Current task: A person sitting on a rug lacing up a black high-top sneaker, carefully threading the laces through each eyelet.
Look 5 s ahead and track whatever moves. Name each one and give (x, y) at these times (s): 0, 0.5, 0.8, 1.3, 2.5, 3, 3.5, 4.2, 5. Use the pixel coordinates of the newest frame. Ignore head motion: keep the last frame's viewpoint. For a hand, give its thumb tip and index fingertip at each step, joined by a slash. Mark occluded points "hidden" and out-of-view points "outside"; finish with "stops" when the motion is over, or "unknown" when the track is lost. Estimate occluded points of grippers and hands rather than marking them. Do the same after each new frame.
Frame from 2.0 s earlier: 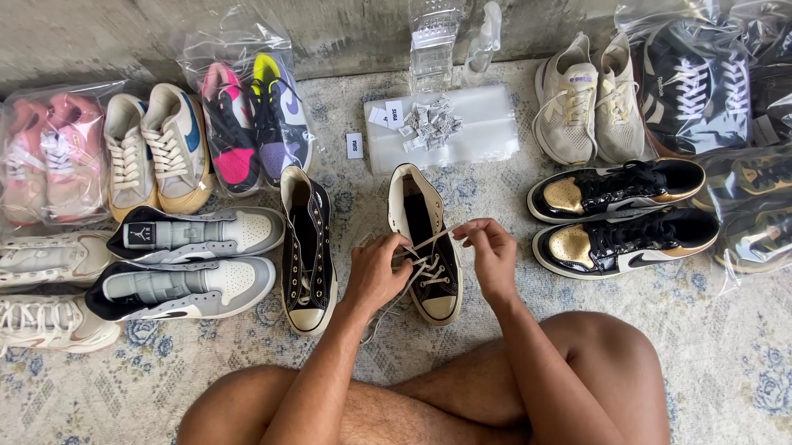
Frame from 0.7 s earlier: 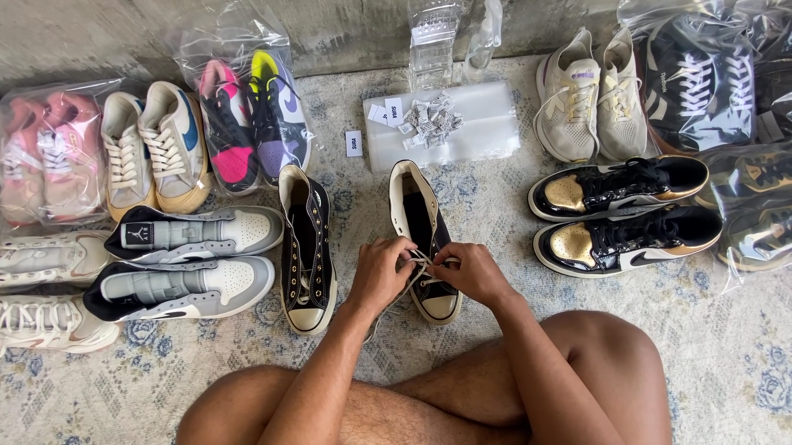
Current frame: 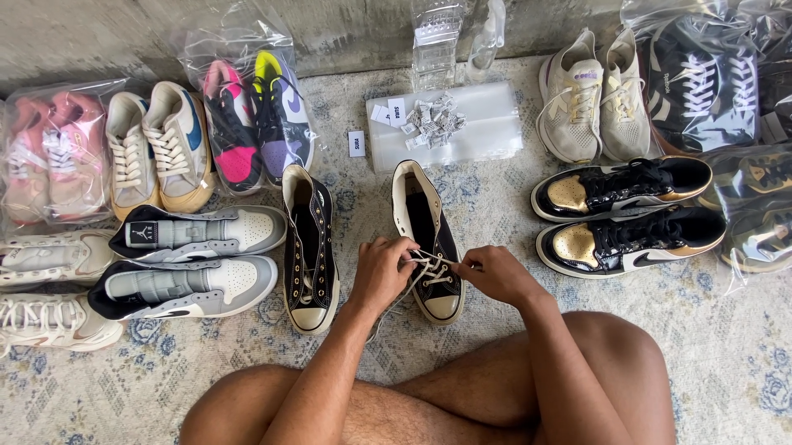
off-white shoelace: (431, 265) (428, 263) (429, 263) (429, 263) (435, 263) (430, 260) (430, 254) (432, 255) (415, 261)
left hand: (412, 267)/(416, 251) (400, 248)/(397, 234) (413, 255)/(410, 247) (412, 258)/(413, 252) (425, 261)/(410, 259) (411, 261)/(406, 259) (405, 255)/(399, 254) (403, 265)/(400, 267) (405, 241)/(397, 247)
right hand: (457, 271)/(465, 282) (451, 272)/(468, 283) (450, 271)/(467, 282) (446, 271)/(465, 284) (450, 266)/(466, 283) (454, 256)/(461, 278) (476, 237)/(481, 254) (515, 210)/(515, 237) (423, 260)/(433, 253)

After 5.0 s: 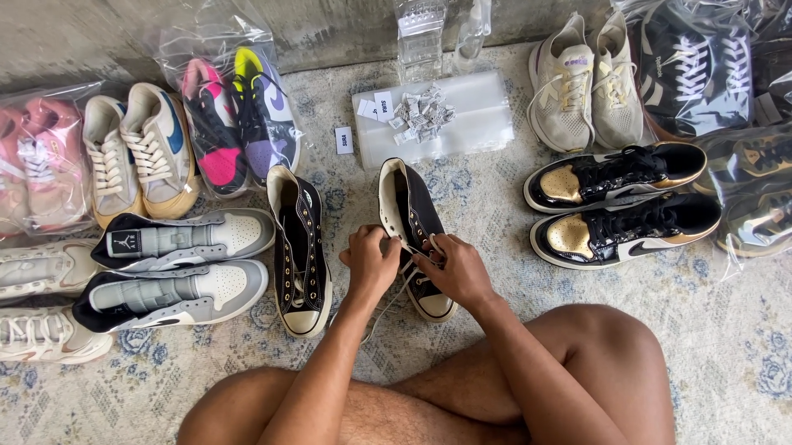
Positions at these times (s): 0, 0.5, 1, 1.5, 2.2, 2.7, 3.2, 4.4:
off-white shoelace: (410, 258) (417, 261) (424, 255) (426, 251) (432, 254) stops
left hand: (400, 238)/(392, 244) (394, 243)/(398, 244) (393, 243)/(397, 242) (394, 243)/(396, 244) (396, 243)/(397, 243) (397, 243)/(396, 244) (403, 239)/(401, 243) (413, 272)/(407, 275)
right hand: (418, 258)/(428, 250) (422, 254)/(425, 251) (445, 245)/(447, 249) (475, 238)/(472, 246) (506, 254)/(510, 261) (512, 257)/(516, 264) (514, 254)/(515, 261) (527, 253)/(530, 262)

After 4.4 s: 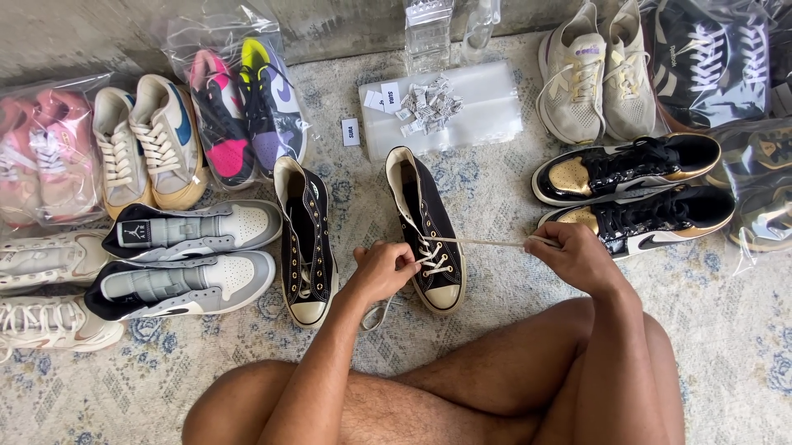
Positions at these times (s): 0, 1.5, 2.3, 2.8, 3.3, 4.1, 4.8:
off-white shoelace: (436, 248) (433, 241) (433, 243) (432, 253) (363, 320) (420, 255) (437, 255)
left hand: (416, 268)/(410, 271) (389, 251)/(386, 256) (386, 247)/(384, 253) (414, 283)/(414, 290) (468, 313)/(462, 317) (481, 320)/(479, 333) (393, 295)/(386, 273)
right hand: (531, 248)/(534, 257) (563, 232)/(568, 246) (569, 230)/(572, 243) (569, 226)/(560, 264) (346, 225)/(354, 245) (450, 290)/(449, 280) (491, 247)/(495, 233)

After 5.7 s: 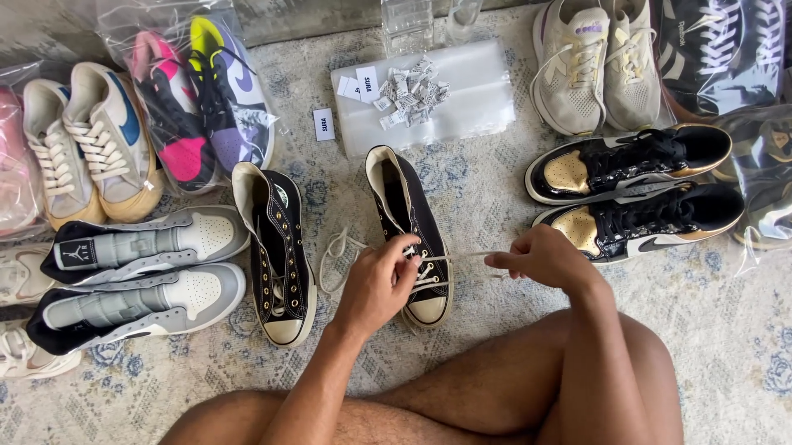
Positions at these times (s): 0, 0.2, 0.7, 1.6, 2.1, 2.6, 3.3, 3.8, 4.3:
left hand: (415, 265)/(419, 243) (453, 291)/(455, 274) (472, 302)/(472, 309) (396, 280)/(394, 277) (403, 262)/(403, 260) (417, 271)/(423, 255) (430, 270)/(434, 264) (414, 261)/(425, 263) (420, 265)/(427, 267)
right hand: (493, 264)/(511, 278) (498, 240)/(488, 261) (467, 221)/(446, 207) (480, 227)/(476, 211) (425, 261)/(429, 251) (431, 265)/(437, 263) (446, 267)/(450, 268) (441, 269)/(444, 271) (435, 270)/(439, 270)

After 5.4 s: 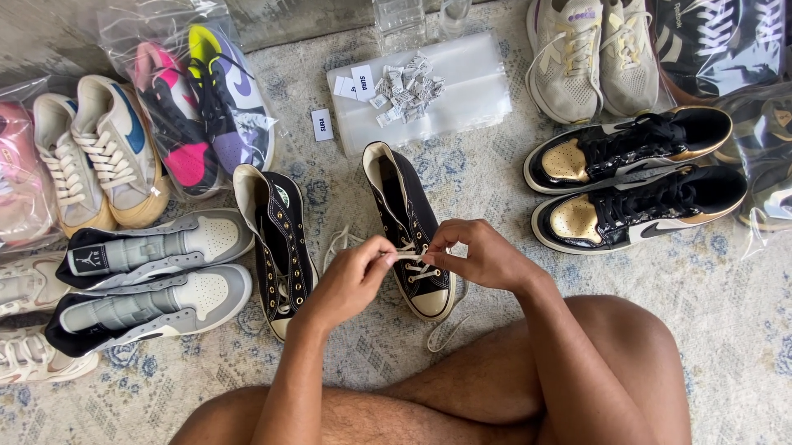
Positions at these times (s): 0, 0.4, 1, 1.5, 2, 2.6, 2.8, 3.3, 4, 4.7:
left hand: (386, 261)/(396, 264) (376, 264)/(382, 253) (369, 263)/(378, 267) (342, 272)/(344, 276) (404, 262)/(412, 262) (356, 290)/(354, 302) (342, 315)/(338, 319) (425, 267)/(430, 258) (403, 264)/(399, 274) (413, 276)/(401, 283)
right hand: (431, 263)/(434, 262) (425, 262)/(425, 262) (427, 259)/(427, 261) (455, 243)/(455, 251) (421, 260)/(421, 264) (439, 259)/(441, 266) (453, 256)/(455, 264) (439, 267)/(436, 271) (441, 246)/(450, 255) (435, 219)/(431, 229)

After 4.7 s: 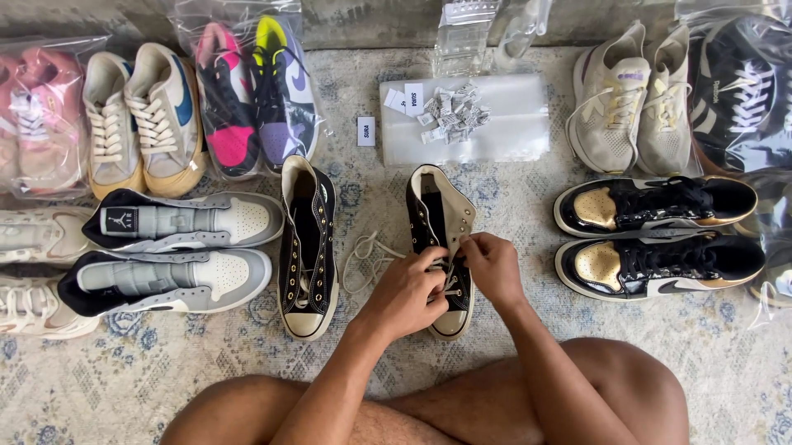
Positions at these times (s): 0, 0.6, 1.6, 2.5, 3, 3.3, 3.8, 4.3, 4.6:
left hand: (440, 293)/(427, 298) (443, 292)/(432, 301) (437, 260)/(436, 266) (447, 266)/(453, 256) (445, 258)/(452, 259) (438, 261)/(452, 256) (439, 260)/(447, 257) (414, 258)/(419, 257) (398, 256)/(404, 256)
right hand: (465, 240)/(459, 249) (463, 238)/(457, 250) (446, 256)/(442, 251) (472, 262)/(478, 251) (459, 253)/(468, 245) (457, 254)/(465, 247) (447, 263)/(455, 248) (457, 259)/(465, 263) (504, 256)/(511, 269)

